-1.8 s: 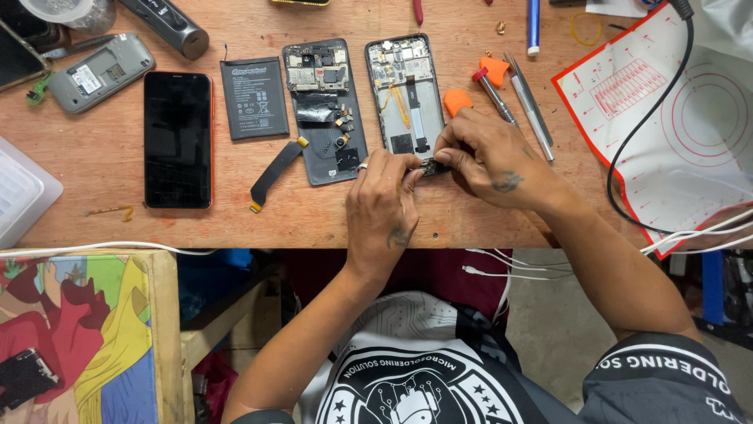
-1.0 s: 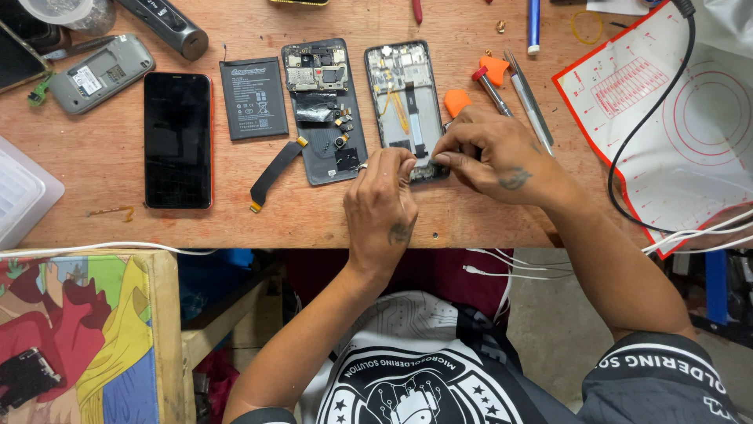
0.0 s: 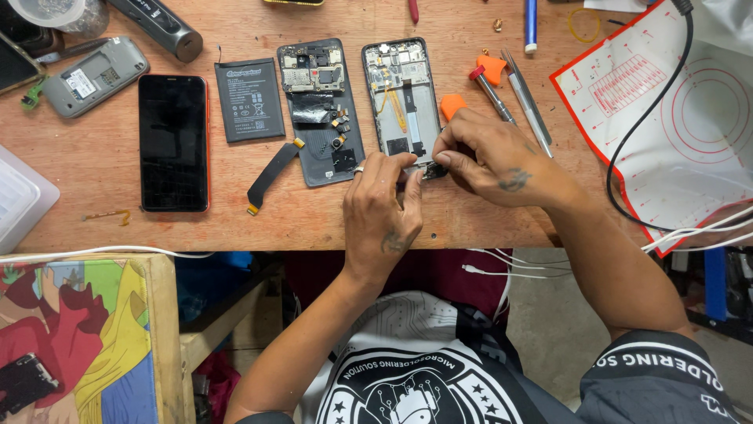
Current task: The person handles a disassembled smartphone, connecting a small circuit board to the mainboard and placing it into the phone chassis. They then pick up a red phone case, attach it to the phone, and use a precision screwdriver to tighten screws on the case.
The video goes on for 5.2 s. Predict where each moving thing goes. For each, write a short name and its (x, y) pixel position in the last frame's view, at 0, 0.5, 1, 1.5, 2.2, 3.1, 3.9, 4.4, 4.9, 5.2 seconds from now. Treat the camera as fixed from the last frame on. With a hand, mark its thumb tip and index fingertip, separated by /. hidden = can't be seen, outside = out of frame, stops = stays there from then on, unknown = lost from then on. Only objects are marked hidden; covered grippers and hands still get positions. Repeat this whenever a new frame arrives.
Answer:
left hand: (419, 175)/(411, 164) (414, 169)/(409, 170) (416, 176)/(411, 168) (419, 189)/(415, 179) (417, 191)/(414, 184) (417, 197)/(409, 181) (408, 194)/(409, 180) (415, 192)/(409, 179) (414, 186)/(410, 184) (424, 190)/(416, 171)
right hand: (437, 159)/(441, 153) (449, 145)/(445, 143) (452, 166)/(442, 157) (448, 174)/(440, 146) (450, 178)/(438, 144) (449, 191)/(442, 168) (447, 194)/(443, 172) (447, 194)/(442, 164) (451, 174)/(443, 171) (444, 177)/(443, 178)

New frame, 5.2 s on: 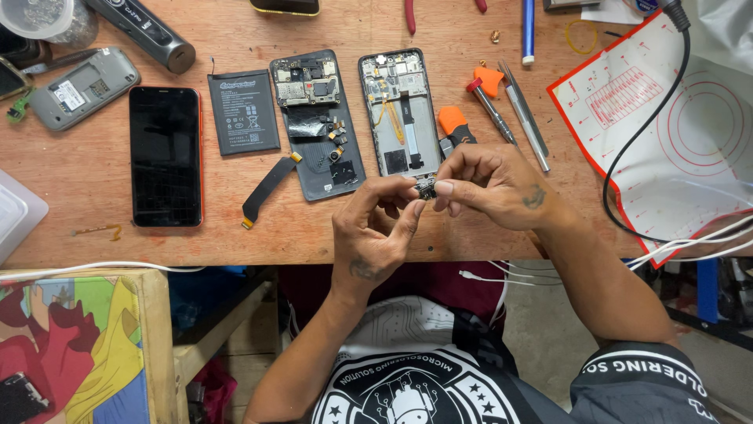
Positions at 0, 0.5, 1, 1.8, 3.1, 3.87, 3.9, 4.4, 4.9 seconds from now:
small circuit board: (426, 188) (425, 194) (423, 193) (423, 197) (433, 193) (431, 201) (431, 201) (427, 211) (426, 214)
left hand: (422, 202)/(413, 184) (414, 197)/(409, 201) (416, 195)/(410, 202) (414, 198)/(409, 204) (432, 210)/(416, 198) (418, 212)/(414, 204) (418, 212)/(414, 205) (414, 223)/(403, 220) (415, 225)/(401, 225)
right hand: (441, 188)/(440, 188) (439, 189)/(443, 194) (438, 188)/(440, 191) (438, 192)/(444, 197) (450, 183)/(456, 191) (447, 200)/(453, 202) (447, 202)/(452, 201) (441, 211)/(450, 213) (439, 214)/(447, 216)

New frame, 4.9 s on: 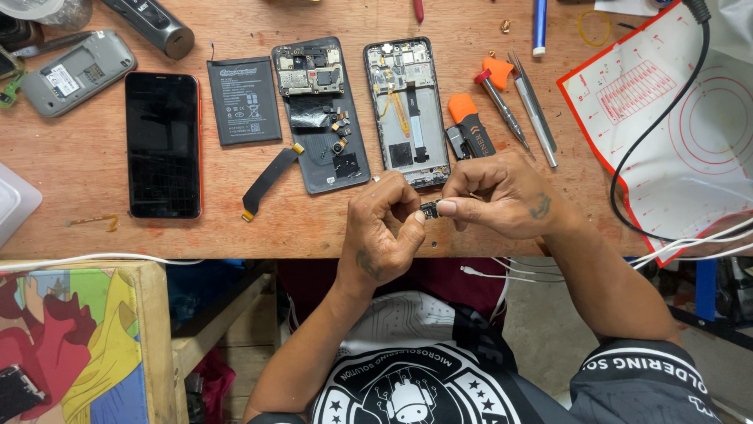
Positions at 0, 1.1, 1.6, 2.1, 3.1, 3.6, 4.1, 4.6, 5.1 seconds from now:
small circuit board: (429, 210) (426, 190) (498, 155) (468, 144) (460, 149) (454, 153) (461, 155) (468, 158) (475, 160)
phone mainboard: (309, 73) (309, 73) (309, 73) (309, 73) (309, 73) (309, 73) (313, 81) (315, 80) (441, 125)
orange and black utility knife: (473, 130) (473, 130) (496, 125) (492, 111) (537, 88) stops
left hand: (418, 220)/(404, 220) (414, 187)/(406, 202) (375, 182)/(381, 190) (373, 184)/(380, 190) (348, 211)/(359, 222) (360, 198)/(364, 203) (316, 111)/(279, 55) (314, 107)/(284, 54) (435, 156)/(414, 89)
right hand: (443, 210)/(451, 212) (432, 202)/(429, 177) (496, 168)/(507, 143) (468, 157)/(476, 130) (463, 161)/(472, 129) (456, 150)/(463, 126) (447, 152)/(452, 133) (451, 151)/(452, 131) (498, 121)/(489, 83)

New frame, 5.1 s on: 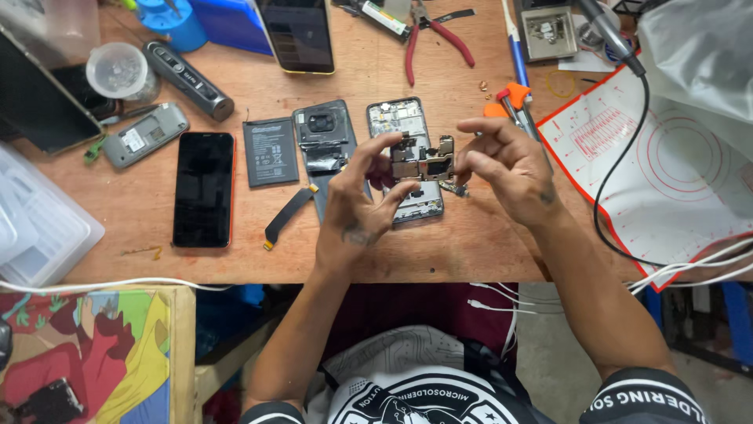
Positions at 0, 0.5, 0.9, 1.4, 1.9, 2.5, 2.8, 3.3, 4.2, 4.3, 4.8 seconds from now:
phone mainboard: (421, 159) (417, 164) (416, 174) (410, 169) (427, 158) (423, 164) (423, 165) (422, 167) stops
left hand: (419, 185)/(396, 131) (418, 191)/(395, 138) (417, 199)/(393, 152) (412, 196)/(391, 146) (423, 193)/(420, 170) (394, 171)/(395, 141) (395, 177)/(391, 140) (404, 194)/(398, 142) (400, 195)/(395, 143) stops
right hand: (471, 154)/(461, 124) (450, 168)/(445, 143) (450, 172)/(443, 146) (446, 173)/(439, 144) (443, 175)/(432, 133) (450, 161)/(438, 141) (451, 161)/(437, 142) (449, 161)/(432, 143) (459, 152)/(437, 143) (460, 153)/(436, 143) (454, 169)/(435, 141)

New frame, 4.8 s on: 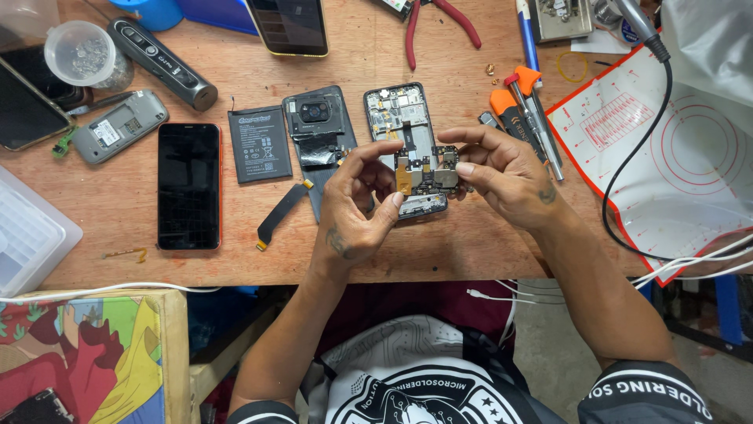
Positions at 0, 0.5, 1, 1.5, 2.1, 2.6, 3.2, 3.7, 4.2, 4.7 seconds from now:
small circuit board: hidden hidden hidden (456, 180) (456, 180) (447, 180) (448, 177) (408, 185) (334, 213) (342, 212)
phone mainboard: (426, 172) (425, 169) (435, 181) (313, 128) (312, 113) stops
left hand: (402, 198)/(398, 144) (398, 195)/(390, 142) (434, 193)/(427, 174) (318, 128)/(289, 94) (327, 130)/(292, 83) (316, 134)/(283, 91) (321, 129)/(287, 92) (316, 135)/(283, 97) (320, 138)/(287, 96) (313, 124)/(282, 93)
right hand: (462, 168)/(442, 138) (461, 168)/(447, 139) (450, 190)/(457, 161) (464, 150)/(466, 133) (454, 148)/(456, 134) (450, 168)/(460, 152) (450, 189)/(462, 168) (431, 176)/(427, 170) (366, 204)/(349, 200) (420, 143)/(415, 135)

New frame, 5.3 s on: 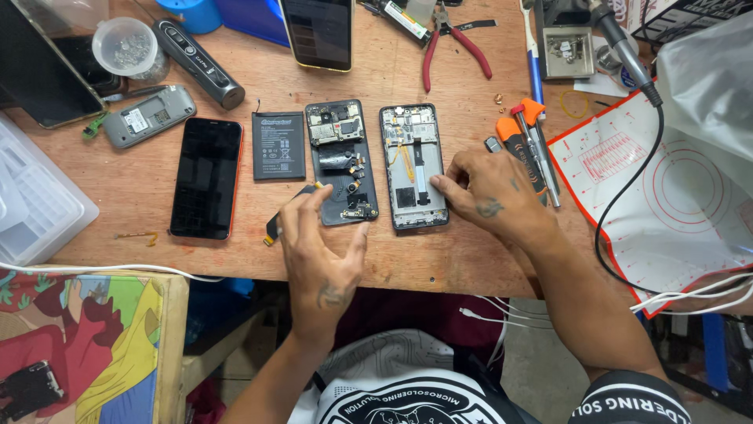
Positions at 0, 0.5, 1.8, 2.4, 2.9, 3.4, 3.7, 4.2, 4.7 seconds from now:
open phone chassis: (414, 166) (405, 147) (389, 133) (394, 132) (394, 132) (394, 132) (396, 131) (399, 131) (391, 134)
gray phone back cover: (342, 163) (344, 153) (329, 124) stops
smartphone in red case: (206, 178) (206, 178) (206, 178) (206, 178) (206, 178) (215, 161) (219, 153) (219, 139) (470, 162)
left hand: (366, 225)/(328, 186) (368, 217)/(335, 163) (324, 183)/(297, 150) (354, 238)/(338, 230) (410, 370)/(396, 345) (249, 174)/(195, 143) (255, 178)/(190, 149) (262, 168)/(195, 147) (466, 177)/(468, 138)
right hand: (434, 181)/(454, 183) (429, 157)/(447, 161) (411, 144)/(425, 149) (419, 137)/(433, 142) (423, 143)/(437, 146) (419, 150)/(430, 149) (413, 153)/(426, 150) (411, 158)/(425, 152) (474, 146)/(474, 133)

